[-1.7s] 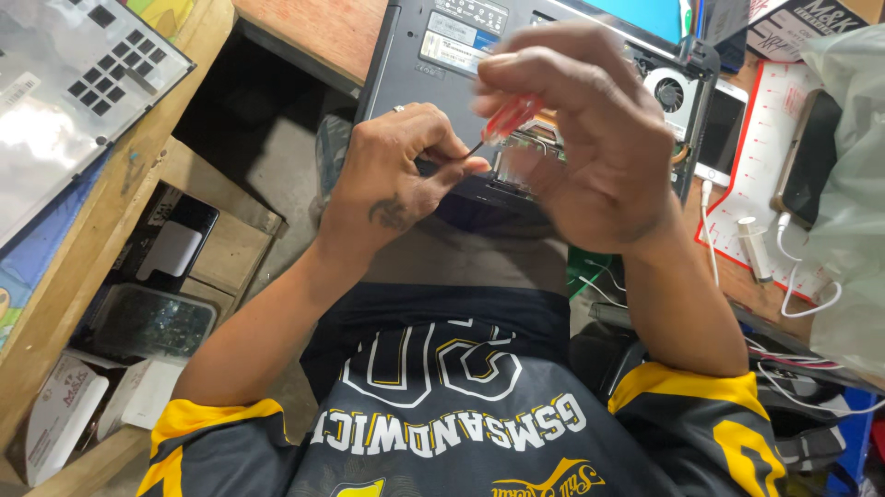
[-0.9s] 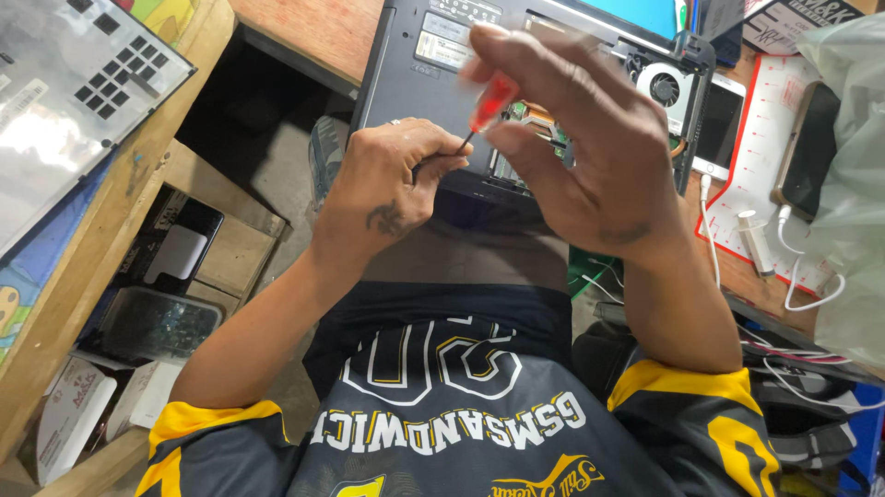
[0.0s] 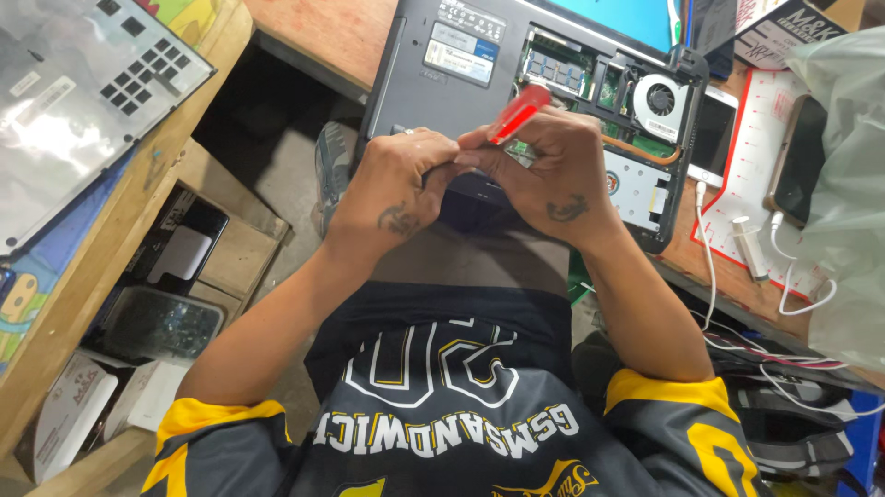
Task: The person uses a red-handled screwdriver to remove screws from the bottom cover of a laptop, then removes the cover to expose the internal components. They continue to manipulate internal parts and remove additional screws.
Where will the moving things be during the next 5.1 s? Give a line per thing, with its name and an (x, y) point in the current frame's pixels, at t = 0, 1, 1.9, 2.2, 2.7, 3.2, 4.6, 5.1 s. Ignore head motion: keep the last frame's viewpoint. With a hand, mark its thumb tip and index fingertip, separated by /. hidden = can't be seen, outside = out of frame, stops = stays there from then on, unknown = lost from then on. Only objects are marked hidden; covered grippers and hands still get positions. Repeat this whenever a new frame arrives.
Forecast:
red-handled screwdriver: (506, 126) (518, 123) (504, 118) (519, 100) (545, 120) (509, 111) (486, 120) (504, 112)
left hand: (464, 166)/(469, 154) (424, 196)/(413, 194) (450, 183)/(455, 189) (451, 184)/(457, 188) (448, 186)/(453, 184) (436, 188)/(427, 185) (440, 183)/(425, 182) (437, 179)/(421, 180)
right hand: (465, 157)/(472, 139) (504, 100)/(561, 24) (499, 98)/(516, 46) (491, 78)/(529, 20) (489, 81)/(548, 31) (484, 116)/(513, 76) (514, 129)/(500, 77) (532, 129)/(533, 84)

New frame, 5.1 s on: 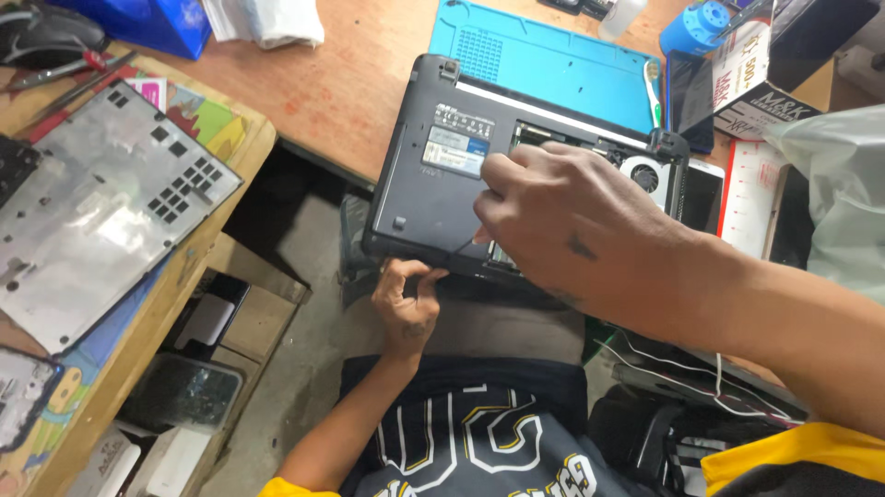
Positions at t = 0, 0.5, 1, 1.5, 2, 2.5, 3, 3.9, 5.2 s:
red-handled screwdriver: (478, 236) (484, 214) (490, 192) (554, 200) outside (754, 66) (766, 54) (585, 84) (575, 102)
laptop bottom cover panel, black with silver inside: (100, 214) (100, 214) (100, 214) (100, 214) (100, 214) (100, 214) (100, 214) (100, 214) (344, 90)
left hand: (437, 266)/(423, 268) (438, 266)/(420, 267) (433, 272)/(422, 267) (495, 254)/(492, 236) (537, 195)/(538, 182) (542, 166)/(541, 158) (534, 163)/(532, 155) (459, 182)/(457, 176) (462, 209)/(484, 200)
right hand: (502, 248)/(499, 217) (500, 235)/(483, 193) (468, 219)/(475, 188) (545, 214)/(566, 188) outside (765, 69)/(787, 63) (771, 49)/(795, 46) (605, 95)/(617, 88) (600, 150)/(606, 127)

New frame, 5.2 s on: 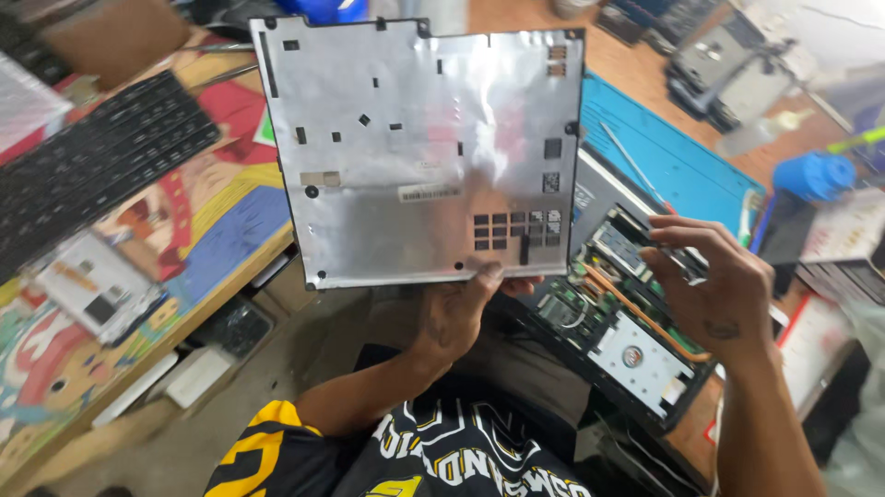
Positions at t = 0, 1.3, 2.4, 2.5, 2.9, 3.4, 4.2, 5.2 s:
black ASUS laptop: (602, 283) (602, 283) (602, 283) (602, 283) (591, 248) (590, 251) (592, 251) (629, 221)
laptop bottom cover panel, black with silver inside: (422, 155) (456, 58) (474, 64) stops
left hand: (493, 264)/(517, 258) (449, 133)/(463, 150) (463, 226)/(453, 219) (462, 223)/(452, 219) (446, 214)/(448, 228) (443, 216)/(456, 229) (451, 269)/(447, 252) (463, 277)/(466, 251)
right hand: (644, 250)/(658, 232) (675, 369)/(705, 345) (626, 404)/(696, 360) (626, 404)/(693, 362) (622, 404)/(690, 371) (626, 393)/(696, 368) (660, 398)/(706, 381) outside

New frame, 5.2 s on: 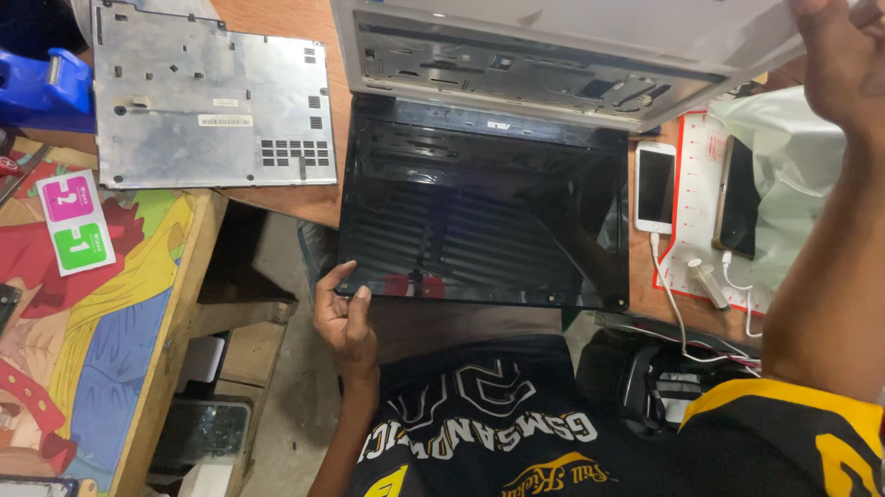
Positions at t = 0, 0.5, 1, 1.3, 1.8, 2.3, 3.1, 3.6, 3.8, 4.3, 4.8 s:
black ASUS laptop: (491, 152) (488, 156) (482, 160) (481, 198) (473, 195) (472, 197) (479, 198) stops
laptop bottom cover panel, black with silver inside: (214, 106) (214, 106) (214, 106) (214, 106) (214, 106) (214, 106) (214, 106) (213, 104) (201, 95) (321, 80) (387, 78)
left hand: (363, 293)/(353, 267) (363, 293)/(350, 266) (364, 290)/(357, 260) (328, 283)/(347, 256) (332, 270)/(325, 234) (335, 273)/(326, 237) (238, 218)/(226, 198) (216, 175)/(232, 188) (201, 165)/(212, 168) (303, 173)/(305, 168) (338, 183)/(338, 182)
right hand: (793, 37)/(799, 28) (781, 20)/(782, 9) (762, 120)/(763, 94) (626, 287)/(630, 260) (586, 305)/(583, 278) (580, 307)/(600, 257) (566, 311)/(604, 257) (566, 311)/(604, 257) (566, 311)/(603, 256) (564, 310)/(602, 256) (582, 304)/(631, 249)

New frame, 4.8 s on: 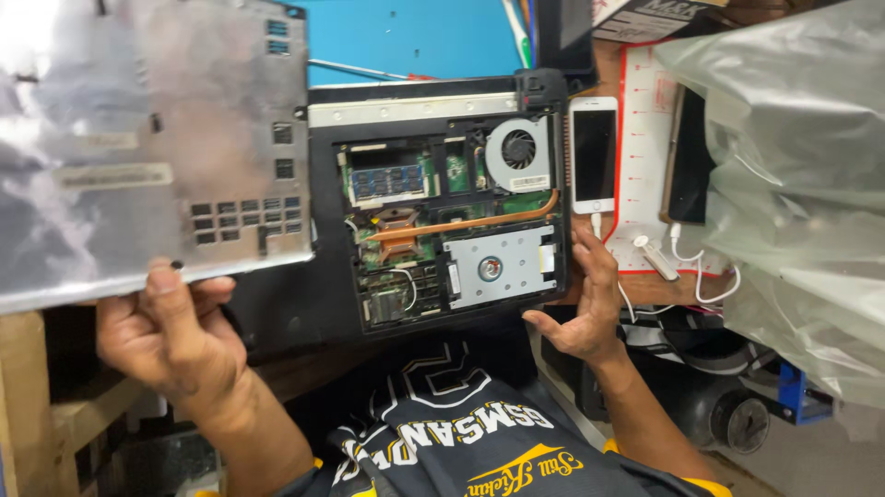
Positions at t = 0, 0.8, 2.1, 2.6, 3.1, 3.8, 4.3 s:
laptop bottom cover panel, black with silver inside: (131, 145) (196, 112) (214, 178) (226, 220) (409, 190) (560, 144) (370, 219)
left hand: (161, 265)/(166, 257) (189, 269)/(201, 269) (199, 253)/(192, 244) (241, 276)/(237, 259) (395, 271)/(397, 263) (493, 334)/(472, 278) (324, 268)/(351, 305)
right hand: (526, 316)/(579, 245) (539, 302)/(576, 244) (645, 258)/(661, 243) (644, 245)/(656, 231) (579, 245)/(580, 192) (583, 235)/(588, 204) (497, 299)/(506, 273)

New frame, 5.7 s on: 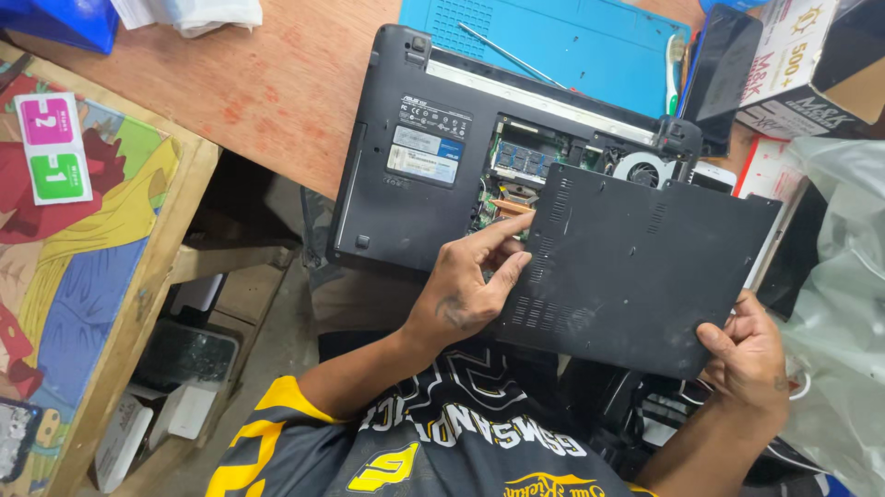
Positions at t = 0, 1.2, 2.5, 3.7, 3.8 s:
laptop bottom cover panel, black with silver inside: (636, 272) (616, 242) (701, 220) (621, 208) (585, 209)
left hand: (526, 259)/(532, 209) (402, 191)/(409, 164) (364, 202)/(354, 171) (387, 199)/(373, 163) (411, 212)/(405, 172)
right hand: (709, 327)/(710, 293) (695, 299)/(698, 270) (765, 317)/(763, 297) (683, 292)/(687, 261) (651, 281)/(660, 254)

